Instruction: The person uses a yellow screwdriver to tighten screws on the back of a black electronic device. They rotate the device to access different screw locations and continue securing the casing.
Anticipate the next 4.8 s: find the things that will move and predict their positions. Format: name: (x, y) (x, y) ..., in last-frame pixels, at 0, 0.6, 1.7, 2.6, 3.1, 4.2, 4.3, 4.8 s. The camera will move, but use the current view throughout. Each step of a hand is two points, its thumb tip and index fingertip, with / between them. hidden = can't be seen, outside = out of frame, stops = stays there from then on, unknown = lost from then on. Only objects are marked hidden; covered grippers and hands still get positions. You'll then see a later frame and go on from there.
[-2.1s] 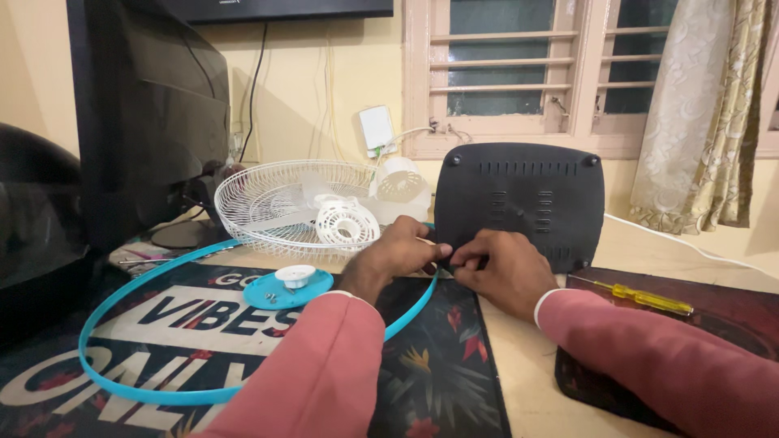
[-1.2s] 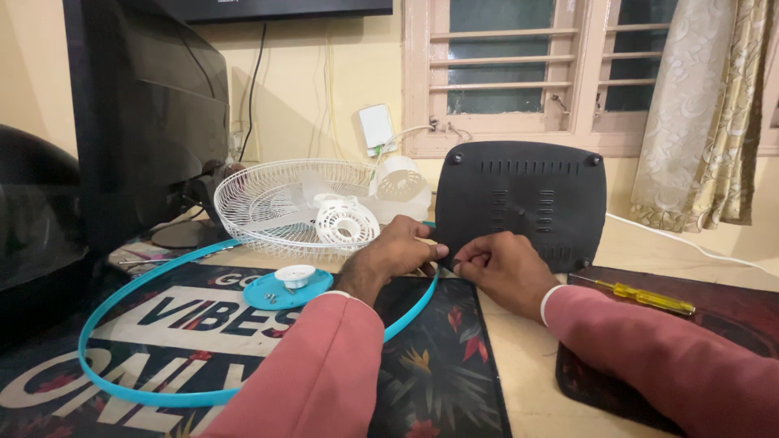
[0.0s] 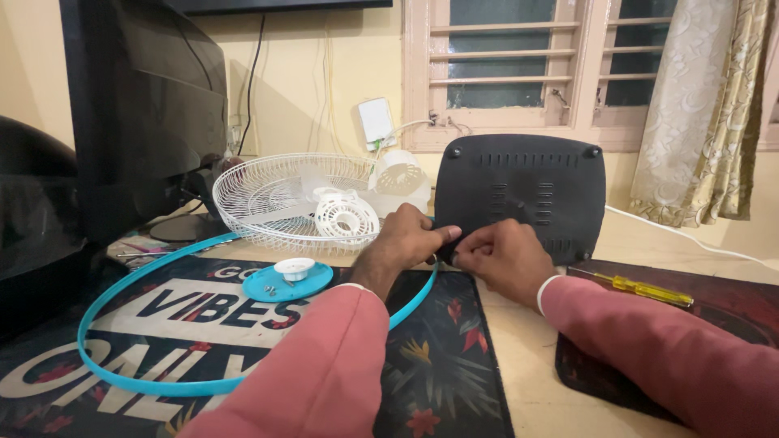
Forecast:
yellow screwdriver: (634, 287) (634, 287) (634, 287) (539, 272) (483, 263) (472, 260) (474, 263) hidden
left hand: (458, 232)/(430, 250) (456, 233)/(431, 249) (449, 255)/(428, 229) (446, 256)/(431, 238) (446, 253)/(429, 230) (453, 260)/(430, 234) (455, 260)/(430, 231) (448, 258)/(428, 238)
right hand: (461, 259)/(463, 254) (461, 253)/(463, 253) (469, 266)/(473, 265) (598, 290)/(623, 286) (483, 268)/(495, 271) (475, 256)/(493, 264) (473, 250)/(493, 264) (469, 267)/(486, 260)

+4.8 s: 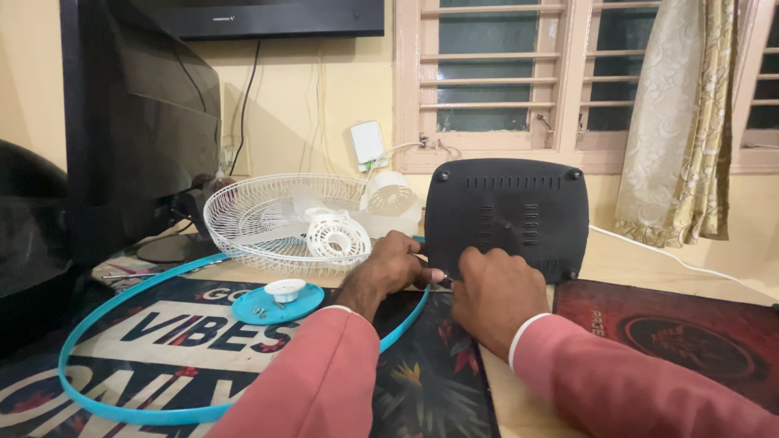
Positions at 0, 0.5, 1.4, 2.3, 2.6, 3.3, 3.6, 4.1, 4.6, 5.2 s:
right hand: (460, 286)/(476, 280) (454, 278)/(460, 287) (466, 263)/(475, 290) (457, 272)/(472, 277) (462, 278)/(471, 299) (454, 280)/(470, 284) (472, 274)/(462, 281) (465, 293)/(477, 283) (460, 278)/(453, 291) (462, 297)/(474, 284)

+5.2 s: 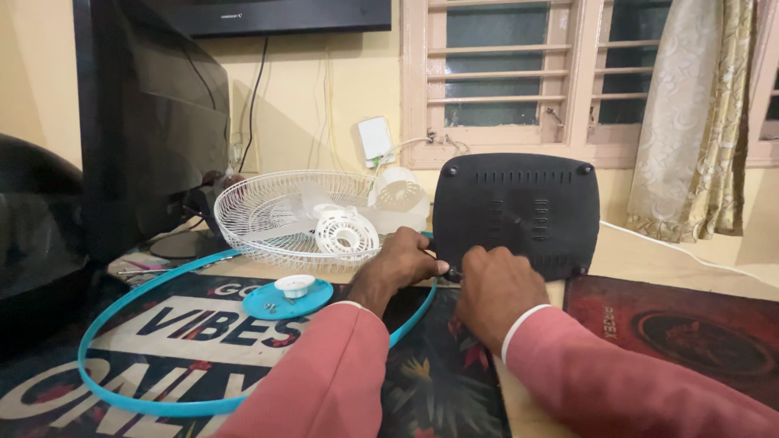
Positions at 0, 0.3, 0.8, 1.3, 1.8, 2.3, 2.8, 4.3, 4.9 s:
right hand: (468, 290)/(480, 277) (459, 314)/(476, 293) (452, 269)/(479, 300) (461, 288)/(475, 280) (465, 276)/(461, 277) (461, 278)/(477, 282) (464, 282)/(478, 268) (465, 267)/(467, 267) (452, 277)/(473, 273)

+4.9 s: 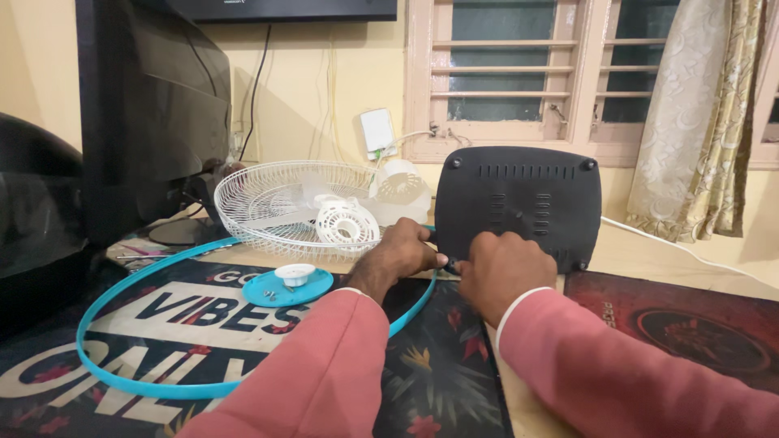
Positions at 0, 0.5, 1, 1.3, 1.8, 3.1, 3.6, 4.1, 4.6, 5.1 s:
left hand: (444, 262)/(424, 238) (442, 262)/(428, 250) (445, 261)/(432, 253) (444, 260)/(427, 255) (441, 259)/(426, 256) (450, 263)/(441, 245) (436, 260)/(419, 243) (438, 254)/(405, 216) (573, 198)/(537, 133) (587, 167)/(542, 160)
right hand: (460, 269)/(480, 265) (464, 272)/(476, 268) (460, 264)/(482, 267) (488, 304)/(481, 288) (454, 240)/(444, 245) (613, 256)/(621, 268) (593, 269)/(622, 295) (588, 271)/(612, 295) (580, 276)/(602, 278) (573, 274)/(595, 276)

